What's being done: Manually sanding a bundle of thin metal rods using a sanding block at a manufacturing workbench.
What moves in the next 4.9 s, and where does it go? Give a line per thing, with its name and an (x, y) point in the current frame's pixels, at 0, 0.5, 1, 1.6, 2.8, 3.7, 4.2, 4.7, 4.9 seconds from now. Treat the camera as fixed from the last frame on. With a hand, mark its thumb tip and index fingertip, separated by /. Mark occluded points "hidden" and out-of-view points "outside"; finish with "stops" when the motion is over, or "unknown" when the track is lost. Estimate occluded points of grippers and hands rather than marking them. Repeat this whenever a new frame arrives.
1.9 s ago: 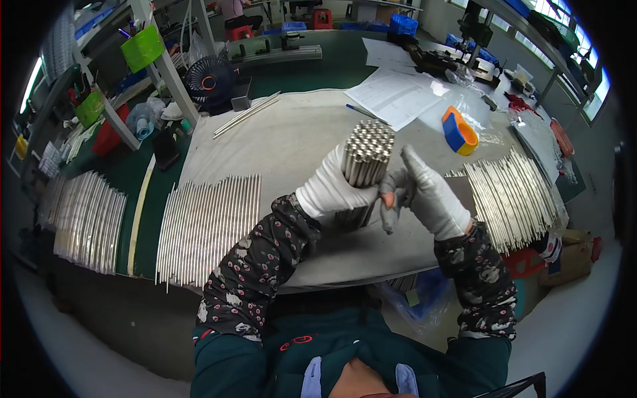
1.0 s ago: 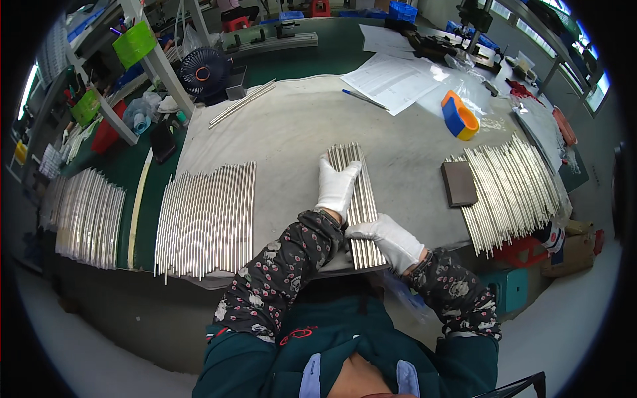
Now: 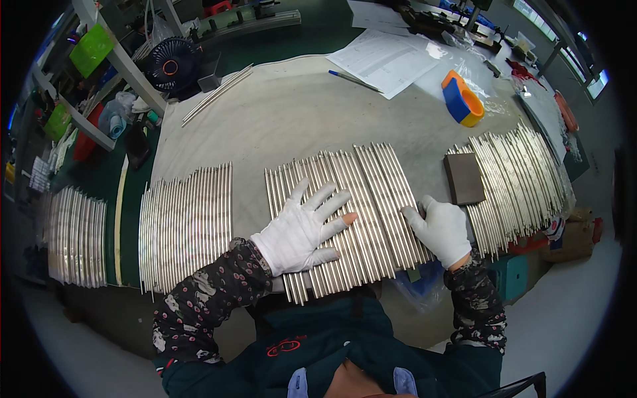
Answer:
left hand: (337, 257)/(356, 212) (356, 255)/(372, 213) (386, 252)/(402, 209) (375, 167)/(384, 131) (406, 195)/(416, 166) (368, 201)/(376, 162) (378, 177)/(372, 143) (365, 178)/(363, 143) unknown
right hand: (405, 209)/(424, 216) (412, 209)/(422, 215) (425, 212)/(426, 199) (407, 285)/(427, 223) (397, 279)/(430, 222) (424, 271)/(441, 247) (387, 297)/(386, 287) (375, 308)/(370, 294) (368, 306)/(360, 290)

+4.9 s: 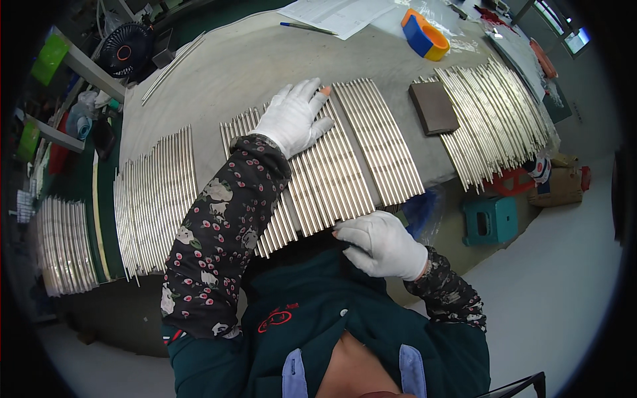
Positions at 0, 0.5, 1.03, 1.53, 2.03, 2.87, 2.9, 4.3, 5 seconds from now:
dark brown sanding block: (433, 107) (433, 107) (433, 107) (426, 101) (443, 144) (463, 180) (463, 179) (452, 160) (474, 152)
right hand: (350, 253)/(338, 236) (349, 255)/(340, 237) (384, 223)/(383, 206) (414, 115)/(437, 89) (433, 165)/(451, 129) (455, 204)/(475, 169) (454, 202)/(474, 167) (448, 182)/(451, 151) (465, 171)/(476, 143)

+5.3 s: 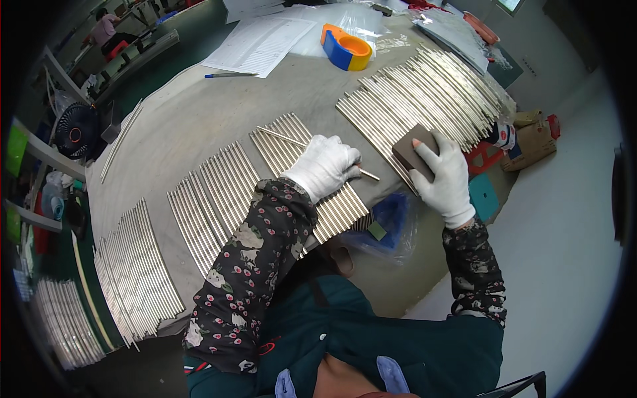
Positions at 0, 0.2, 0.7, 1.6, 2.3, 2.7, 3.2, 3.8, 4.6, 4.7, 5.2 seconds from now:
bundle of thin metal rods: (267, 198) (267, 198) (267, 198) (267, 198) (276, 199) (281, 199) (278, 198) (274, 197) (274, 197) (272, 197) (277, 195)
dark brown sanding block: (418, 151) (390, 174) (382, 190) (418, 184) (393, 221) (411, 214) (394, 208) (402, 222) (412, 236) (418, 224) (409, 236)
left hand: (357, 170)/(353, 163) (356, 172)/(347, 167) (354, 174)/(349, 166) (349, 184)/(357, 178) unknown
right hand: (415, 168)/(418, 138) (391, 197)/(387, 166) (390, 207)/(383, 177) (415, 205)/(420, 174) (389, 245)/(393, 213) (403, 239)/(411, 206) (386, 228)/(394, 194) (393, 240)/(399, 209) (406, 253)/(413, 224) (407, 248)/(416, 218) (402, 257)/(406, 227)

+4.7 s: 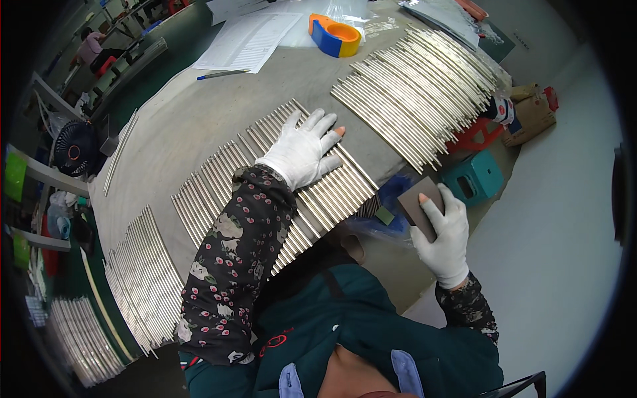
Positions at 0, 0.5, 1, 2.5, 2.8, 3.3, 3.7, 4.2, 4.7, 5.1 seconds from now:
dark brown sanding block: (423, 206) (415, 219) (398, 209) (362, 218) (360, 249) (347, 263) (313, 271) (334, 226) (318, 209) (348, 258)
left hand: (335, 160)/(336, 129) (345, 160)/(343, 128) (346, 152)/(342, 120) (328, 166)/(327, 128) (301, 146)/(294, 107) (251, 152)/(249, 122) (269, 194)/(268, 154) (277, 189)/(273, 150) (281, 187)/(277, 149) (279, 184)/(273, 141)
right hand: (414, 231)/(421, 199) (410, 241)/(412, 210) (393, 232)/(398, 199) (361, 239)/(360, 207) (362, 274)/(356, 242) (351, 288)/(338, 257) (327, 297)/(303, 268) (336, 249)/(329, 214) (319, 232)/(313, 198) (352, 282)/(343, 250)

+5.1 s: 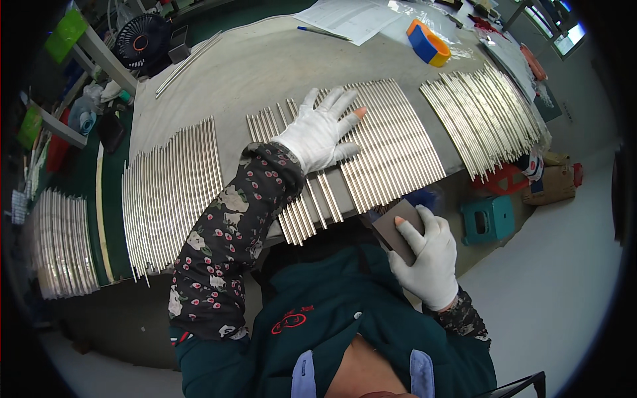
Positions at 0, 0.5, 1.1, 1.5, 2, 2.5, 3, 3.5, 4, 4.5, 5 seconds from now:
bundle of thin metal rods: (345, 159) (351, 153) (358, 151) (361, 148) (354, 147) (353, 147) (347, 152) stops
dark brown sanding block: (400, 230) (393, 236) (327, 244) (336, 259) (386, 231) (406, 210) (415, 151) (302, 111) (295, 95) (288, 105) (367, 78)
left hand: (354, 146)/(360, 107) (303, 155)/(304, 118) (318, 132)/(317, 94) (334, 164)/(341, 124) (345, 244)/(361, 196) (343, 242)/(364, 192) (340, 226)/(355, 184) (341, 228)/(349, 192) (349, 223)/(349, 190) (347, 224)/(351, 188) (339, 224)/(347, 185)
right hand: (395, 256)/(400, 221) (390, 263)/(392, 227) (341, 259)/(318, 256) (353, 267)/(334, 265) (384, 252)/(392, 233) (401, 236)/(418, 205) (413, 176)/(429, 123) (308, 125)/(310, 95) (292, 110)/(295, 83) (286, 120)/(289, 97) (366, 89)/(370, 65)

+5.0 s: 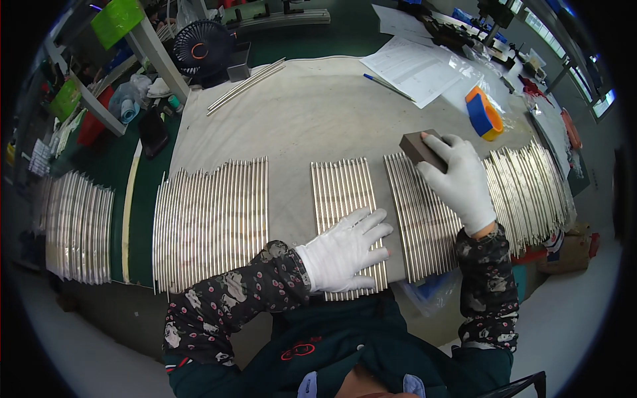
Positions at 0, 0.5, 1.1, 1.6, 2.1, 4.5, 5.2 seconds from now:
bundle of thin metal rods: (390, 221) (391, 219) (381, 222) (389, 222) (381, 222) (347, 224) (350, 222)
dark brown sanding block: (425, 152) (488, 189) (432, 151) (485, 159) (499, 183) (469, 160) (469, 160)
left hand: (367, 286)/(383, 252) (431, 255)/(449, 222) (407, 259)/(424, 227) (414, 255)/(435, 219) (421, 259)/(437, 221) (338, 317)/(357, 276) (350, 310)/(376, 273)
right hand: (423, 165)/(430, 138) (482, 206)/(491, 176) (417, 165)/(425, 141) (477, 170)/(485, 146) (491, 192)/(501, 171) (391, 293)/(395, 252) (401, 284)/(407, 249)

